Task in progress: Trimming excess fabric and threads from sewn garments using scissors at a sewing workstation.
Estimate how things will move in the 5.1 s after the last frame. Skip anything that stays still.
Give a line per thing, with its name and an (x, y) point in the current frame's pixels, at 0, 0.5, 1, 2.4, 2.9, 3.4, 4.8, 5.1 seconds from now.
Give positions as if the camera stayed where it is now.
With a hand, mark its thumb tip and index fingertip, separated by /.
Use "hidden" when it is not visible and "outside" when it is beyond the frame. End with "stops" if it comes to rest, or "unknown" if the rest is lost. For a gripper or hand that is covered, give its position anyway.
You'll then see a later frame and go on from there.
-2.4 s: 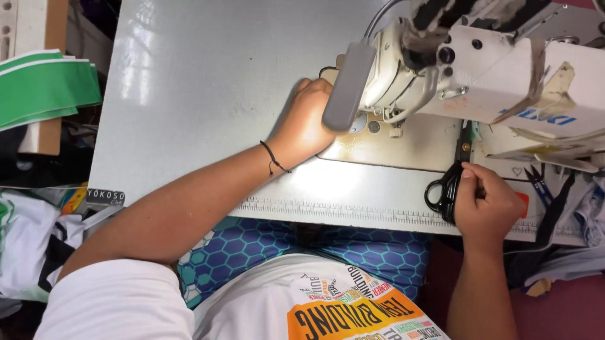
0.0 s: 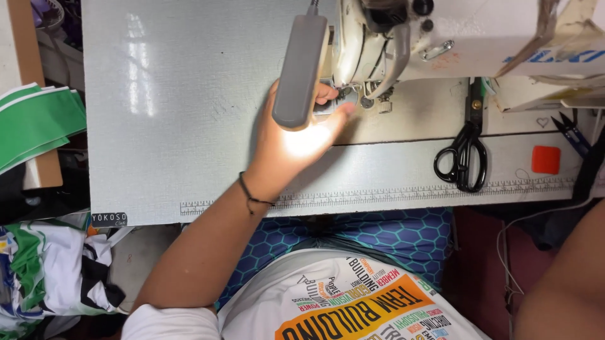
black tailor's scissors: (469, 134) (469, 134) (469, 134) (379, 247) (367, 216) (468, 138) (472, 113) (472, 113)
left hand: (348, 109)/(331, 97) (342, 161)/(333, 176) (345, 190)/(365, 163) (256, 152)/(266, 159) (259, 152)/(266, 162) (305, 100)/(323, 99) (320, 92)/(325, 102) (324, 92)/(326, 102)
right hand: (597, 177)/(580, 165) (425, 163)/(409, 145) (376, 183)/(373, 205) (423, 290)/(391, 228) (372, 245)/(376, 198) (457, 163)/(468, 128) (466, 141)/(470, 110) (466, 141)/(470, 109)

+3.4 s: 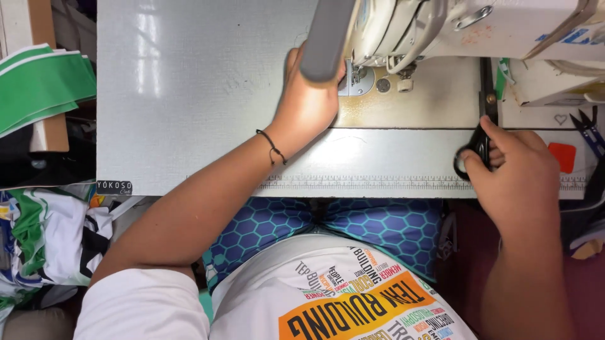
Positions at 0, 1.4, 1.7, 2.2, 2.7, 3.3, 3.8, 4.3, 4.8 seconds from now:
black tailor's scissors: (486, 127) (492, 103) (492, 103) (512, 92) stops
white shirt with green trim: hidden hidden hidden hidden hidden hidden hidden (12, 269) (190, 85)
left hand: (322, 78)/(340, 77) (338, 69)/(342, 79) (342, 70)/(343, 80) (346, 70)/(351, 76) (348, 69)/(356, 76) (327, 86)/(336, 74) unknown
right hand: (471, 154)/(486, 118) (484, 131)/(491, 98) (483, 131)/(492, 97) (421, 91)/(411, 70) (368, 71)/(369, 66) (433, 67)/(434, 62) (386, 77)/(382, 72) (411, 67)/(414, 65) (408, 70)/(421, 71)

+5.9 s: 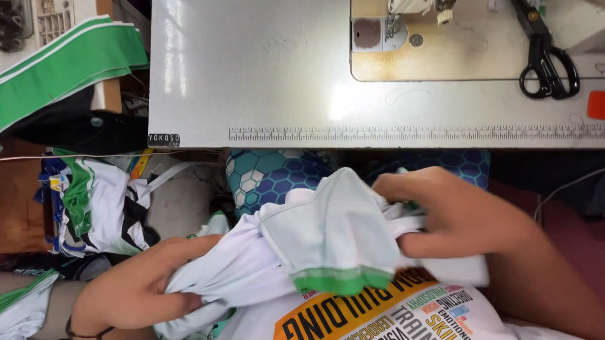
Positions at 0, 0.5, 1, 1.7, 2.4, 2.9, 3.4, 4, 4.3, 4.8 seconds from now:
black tailor's scissors: (539, 40) (539, 40) (539, 40) (539, 40) (539, 40) (539, 40) (539, 40) (541, 38) (537, 47) (465, 129)
white shirt with green trim: (302, 246) (295, 187) (304, 224) (296, 112) (313, 109) (302, 156) (325, 189) (302, 144) (302, 136) (247, 99)
left hand: (206, 295)/(248, 249) (297, 218)/(294, 187) (251, 182)/(270, 169) (370, 131)/(354, 113) (347, 135)/(356, 135) (363, 176)/(344, 158) (355, 207)/(352, 173) (277, 78)/(291, 60) (294, 94)/(286, 98) (206, 12)/(201, 3)
right hand: (392, 237)/(367, 210) (383, 175)/(375, 170) (379, 223)/(364, 167) (480, 105)/(478, 109) (418, 111)/(413, 81) (369, 163)/(369, 161) (419, 173)/(416, 186) (533, 87)/(528, 60) (519, 83)/(539, 68) (467, 176)/(475, 121)

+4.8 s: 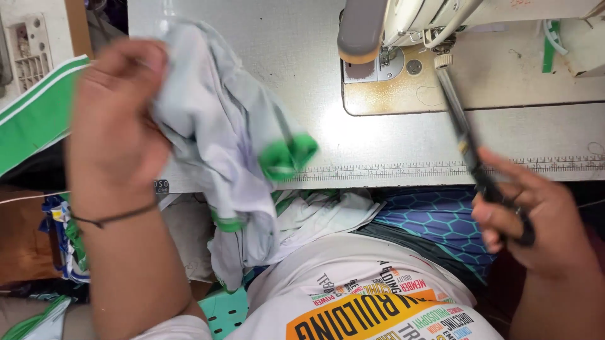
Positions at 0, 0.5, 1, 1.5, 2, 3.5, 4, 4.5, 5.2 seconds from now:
black tailor's scissors: (473, 161) (437, 244) (433, 245) (432, 242) (425, 240) (546, 131) (546, 131) (546, 131) (540, 114)
white shirt with green trim: (232, 156) (303, 215) (304, 226) (308, 215) (305, 216) (325, 230) (335, 242) (339, 241) (328, 238)
left hand: (180, 70)/(172, 64) (333, 202)/(326, 214) (320, 196)/(323, 201) (328, 182)/(327, 200) (327, 181)/(323, 201) (317, 201)/(318, 209) (364, 218)/(317, 238) (381, 219)/(382, 217) (371, 216)/(308, 216)
right hand: (476, 215)/(483, 152) (476, 308)/(441, 234) (465, 305)/(443, 234) (456, 305)/(440, 239) (450, 291)/(432, 241) (384, 211)/(381, 218) (383, 218)/(392, 217) (395, 211)/(400, 211) (513, 161)/(544, 121)

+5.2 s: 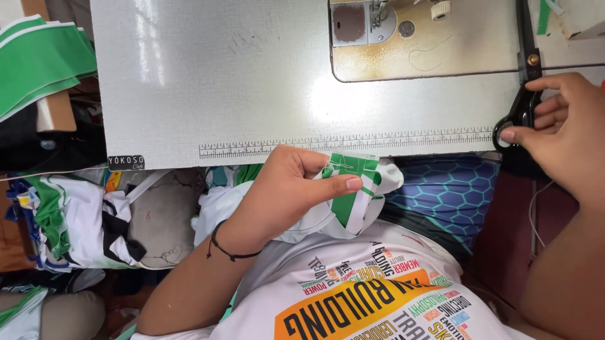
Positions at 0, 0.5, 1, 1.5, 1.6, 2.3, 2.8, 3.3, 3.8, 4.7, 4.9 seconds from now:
black tailor's scissors: (530, 77) (512, 201) (467, 229) (457, 229) (456, 230) (449, 233) (443, 231) (518, 132) (517, 64) stops
white shirt with green trim: (317, 208) (319, 210) (322, 220) (316, 223) (314, 225) (319, 225) (319, 226) (312, 212) (280, 206) (292, 206) (307, 204)
left hand: (361, 184)/(296, 185) (375, 186)/(299, 169) (389, 203)/(316, 184) (385, 206)/(314, 190) (385, 207)/(312, 190) (378, 210)/(309, 198) (381, 212)/(312, 196) (381, 197)/(382, 189) (367, 193)/(367, 180) (373, 195)/(379, 193) (391, 205)/(384, 207)
right hand: (500, 130)/(532, 89) (560, 273)/(517, 187) (502, 311)/(469, 220) (473, 297)/(462, 222) (473, 297)/(462, 223) (466, 292)/(454, 226) (462, 295)/(448, 223) (486, 176)/(523, 124) (428, 178)/(421, 142) (413, 205)/(397, 196) (412, 229)/(405, 216)

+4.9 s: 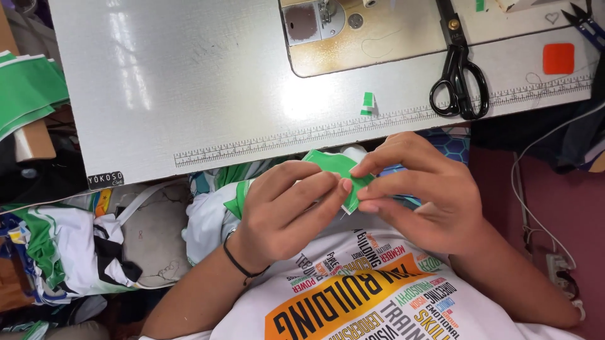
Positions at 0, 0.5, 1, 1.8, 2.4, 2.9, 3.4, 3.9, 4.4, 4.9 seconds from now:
white shirt with green trim: (269, 194) (267, 201) (261, 204) (263, 199) (263, 203) (271, 198) (301, 193) (257, 204) (259, 202) (254, 200)
orange square tailor's chalk: (559, 59) (559, 59) (559, 59) (559, 59) (559, 59) (559, 59) (559, 59) (551, 76) (376, 192) (370, 188)
left hand: (346, 184)/(340, 187) (363, 207)/(339, 233) (337, 187)/(329, 190) (335, 176)/(333, 166) (344, 185)/(341, 181) (354, 194)/(352, 187) (361, 203)/(359, 191) (335, 181)/(332, 166) (345, 184)/(341, 173) (340, 190)/(336, 178)
right hand: (369, 204)/(363, 194) (392, 190)/(388, 203) (393, 182)/(397, 148) (352, 172)/(361, 166) (359, 175)/(365, 164) (362, 183)/(365, 178) (461, 112)/(464, 112) (538, 82)/(572, 66) (368, 206)/(390, 176) (358, 199)/(377, 161)

